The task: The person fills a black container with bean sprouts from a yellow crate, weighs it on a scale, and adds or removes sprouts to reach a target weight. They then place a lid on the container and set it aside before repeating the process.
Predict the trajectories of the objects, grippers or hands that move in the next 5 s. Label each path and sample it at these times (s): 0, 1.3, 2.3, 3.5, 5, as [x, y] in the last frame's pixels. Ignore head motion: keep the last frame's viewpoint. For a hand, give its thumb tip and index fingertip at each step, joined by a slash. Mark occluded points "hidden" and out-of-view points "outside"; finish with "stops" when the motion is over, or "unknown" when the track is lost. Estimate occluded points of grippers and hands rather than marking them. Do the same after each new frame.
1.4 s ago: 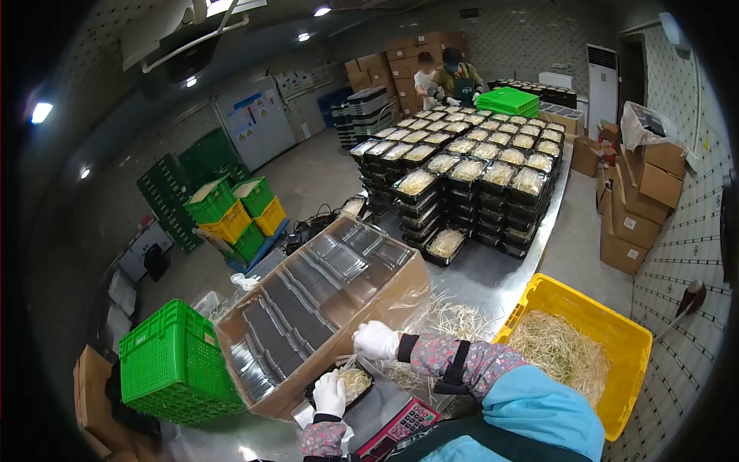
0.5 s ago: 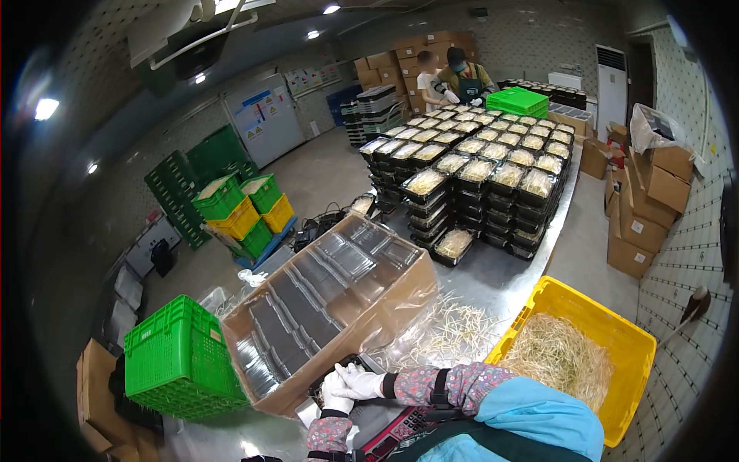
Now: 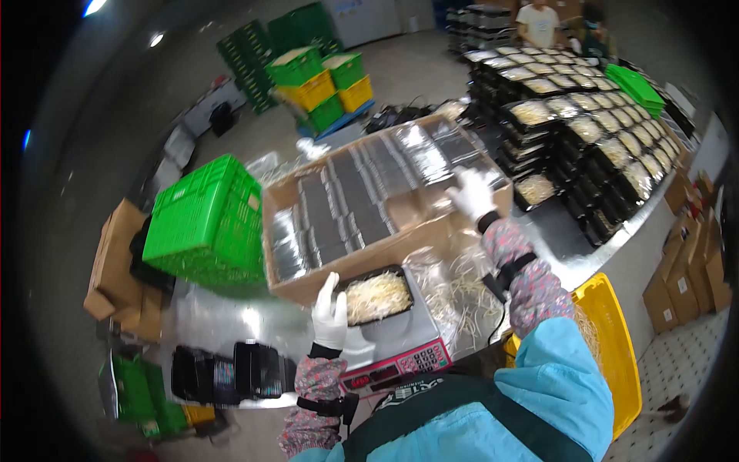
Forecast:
clear plastic lid: [448, 192] [328, 332] [294, 329] [328, 290] [344, 274]
left hand: [342, 296]/[332, 277] [292, 337]/[296, 315] [274, 355]/[266, 340] [310, 302]/[305, 288] [299, 303]/[287, 287]
right hand: [450, 190]/[458, 173] [363, 323]/[347, 315] [377, 282]/[379, 278] [375, 317]/[365, 287] [395, 271]/[392, 241]

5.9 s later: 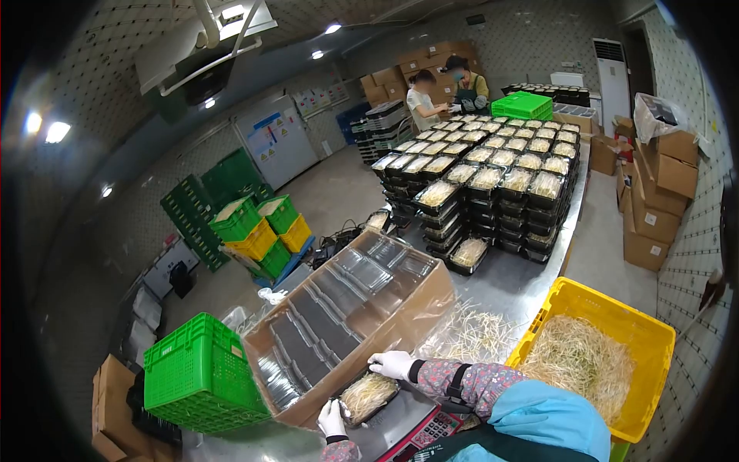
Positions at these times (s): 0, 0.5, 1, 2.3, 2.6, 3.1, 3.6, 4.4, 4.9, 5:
black tray of bean sprouts: [367, 395] [368, 396] [367, 396] [363, 392] [361, 394] [361, 394] [365, 382] [393, 398] [470, 242] [467, 243]
clear plastic lid: [367, 393] [367, 393] [367, 393] [364, 391] [361, 392] [361, 392] [365, 379] [393, 396] [470, 240] [467, 241]
left hand: [335, 401]/[336, 399] [337, 400]/[338, 396] [336, 400]/[333, 396] [346, 417]/[337, 415] [395, 391]/[365, 368] [348, 393]/[331, 381] [335, 397]/[322, 391] [347, 396]/[343, 391] [349, 398]/[350, 392] [348, 402]/[349, 396]
right hand: [371, 367]/[372, 362] [370, 366]/[375, 366] [368, 366]/[374, 366] [390, 380]/[399, 375] [351, 372]/[350, 356] [350, 380]/[348, 362] [330, 393]/[341, 390] [394, 377]/[396, 375] [478, 246]/[480, 246] [474, 247]/[478, 247]

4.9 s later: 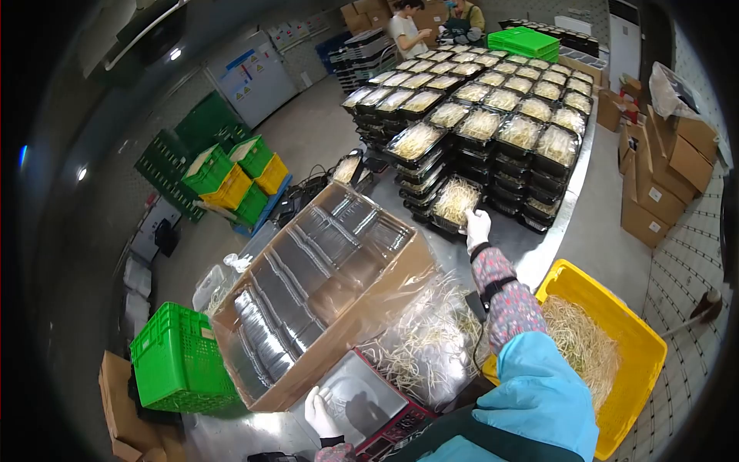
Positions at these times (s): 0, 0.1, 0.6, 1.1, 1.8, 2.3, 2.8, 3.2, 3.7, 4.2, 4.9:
black plastic tray: hidden hidden outside outside [319, 394] stops
small handful of bean sprouts: hidden hidden [429, 336] [429, 336] [429, 336] [456, 315] [439, 294] [448, 295] [446, 303] [470, 282] [450, 304]
left hand: [314, 397]/[315, 388] [313, 403]/[314, 394] outside outside [335, 417]/[329, 406] [451, 377]/[450, 332] [429, 315]/[423, 287] [426, 317]/[429, 310] [437, 324]/[437, 281] [432, 317]/[437, 307] [369, 368]/[363, 351]
right hand: [466, 210]/[469, 209] [461, 209]/[466, 208] [461, 228]/[462, 226] [388, 373]/[376, 360] [452, 406]/[422, 380] [487, 339]/[476, 296] [461, 301]/[446, 266] [463, 288]/[462, 283] [460, 324]/[455, 281] [476, 288]/[478, 281] [464, 308]/[463, 302]

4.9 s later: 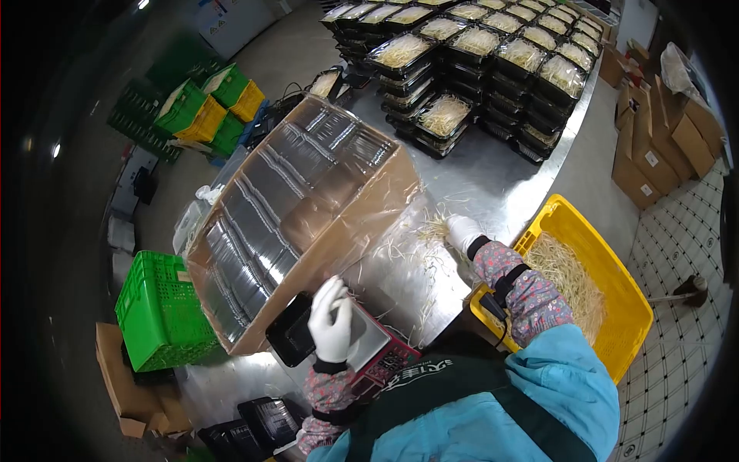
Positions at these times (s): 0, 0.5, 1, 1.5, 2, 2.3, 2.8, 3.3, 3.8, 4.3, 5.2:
black plastic tray: [297, 329] [303, 322] [317, 326] [311, 335] [316, 340] stops
small handful of bean sprouts: [436, 229] [422, 210] [306, 348] [299, 348] [321, 347] stops
left hand: [346, 302]/[339, 282] [293, 352]/[279, 341] [299, 364]/[287, 348] [296, 371]/[273, 359] [318, 370]/[288, 349] [461, 355]/[467, 323] [521, 317]/[524, 310] [520, 316]/[521, 306] [557, 288]/[560, 250] [532, 319]/[546, 279] [555, 320]/[564, 299]
right hand: [451, 235]/[449, 228] [422, 214]/[417, 194] [328, 323]/[309, 305] [305, 379]/[304, 358] [364, 355]/[360, 342] [541, 330]/[542, 317] [584, 320]/[605, 325] [602, 320]/[608, 318] [589, 298]/[601, 272] [557, 325]/[574, 288] [550, 322]/[565, 285]

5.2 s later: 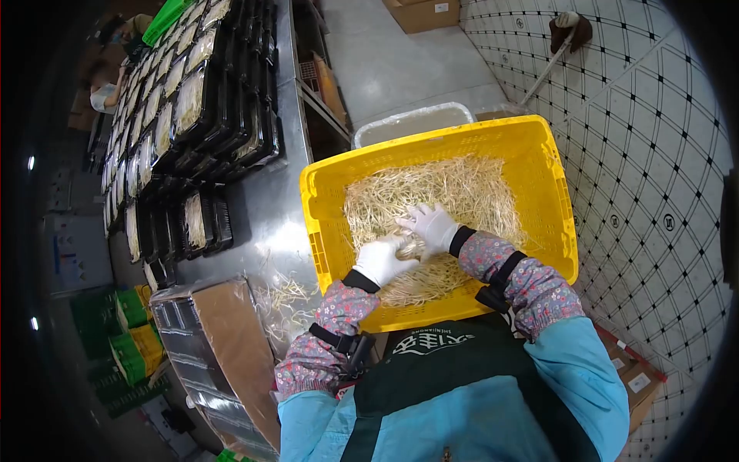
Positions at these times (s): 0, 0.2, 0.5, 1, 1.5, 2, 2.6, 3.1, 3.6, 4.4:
black plastic tray: [300, 431] [300, 431] [300, 431] [300, 431] [300, 431] [300, 431] [302, 434] [283, 369] [287, 424] [298, 438]
small handful of bean sprouts: [304, 433] [304, 433] [304, 433] [304, 433] [304, 433] [304, 433] [305, 437] [282, 381] hidden hidden
large handful of bean sprouts: [408, 244] [414, 234] [422, 238] [441, 186] [403, 247] [396, 248] [397, 243] [305, 315] [285, 440] [296, 443]
left hand: [414, 269]/[406, 237] [410, 258]/[393, 200] [414, 255]/[401, 239] [404, 276]/[393, 263] [365, 296]/[352, 281] [253, 434]/[241, 433] [313, 446]/[313, 443] [272, 393]/[262, 389] [299, 442]/[288, 436] [306, 440]/[288, 444]
right hand: [424, 260]/[402, 216] [440, 258]/[416, 202] [446, 234]/[442, 226] [455, 198]/[458, 181] [405, 246]/[396, 191] [414, 260]/[395, 219] [417, 256]/[396, 236] [336, 313]/[301, 295] [291, 436]/[280, 440] [303, 440]/[278, 442]

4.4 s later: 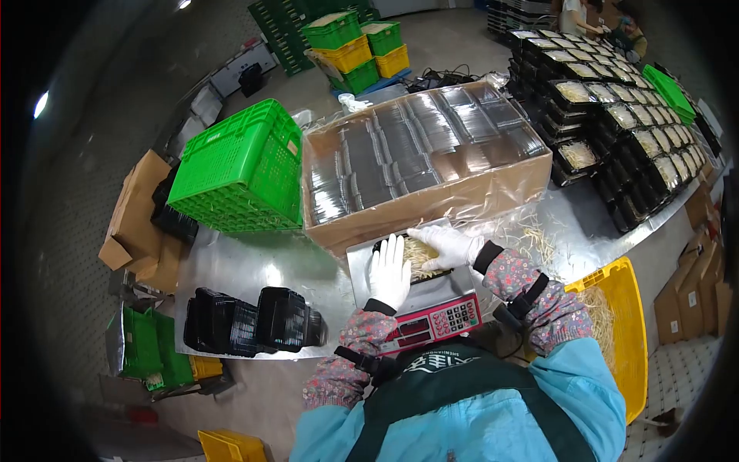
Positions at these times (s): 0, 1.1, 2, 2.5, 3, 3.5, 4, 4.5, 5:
left hand: [407, 265]/[398, 240] [417, 259]/[411, 239] [382, 257]/[372, 236] [397, 282]/[372, 251] [421, 260]/[416, 240] [404, 270]/[374, 235] [411, 278]/[392, 239] [421, 265]/[418, 244] [388, 266]/[381, 245]
right hand: [425, 266]/[410, 230] [440, 264]/[418, 219] [442, 213]/[441, 210] [450, 253]/[432, 213] [453, 243]/[459, 240] [426, 240]/[424, 233] [443, 234]/[440, 213] [405, 256]/[420, 232] [428, 183]/[426, 179]

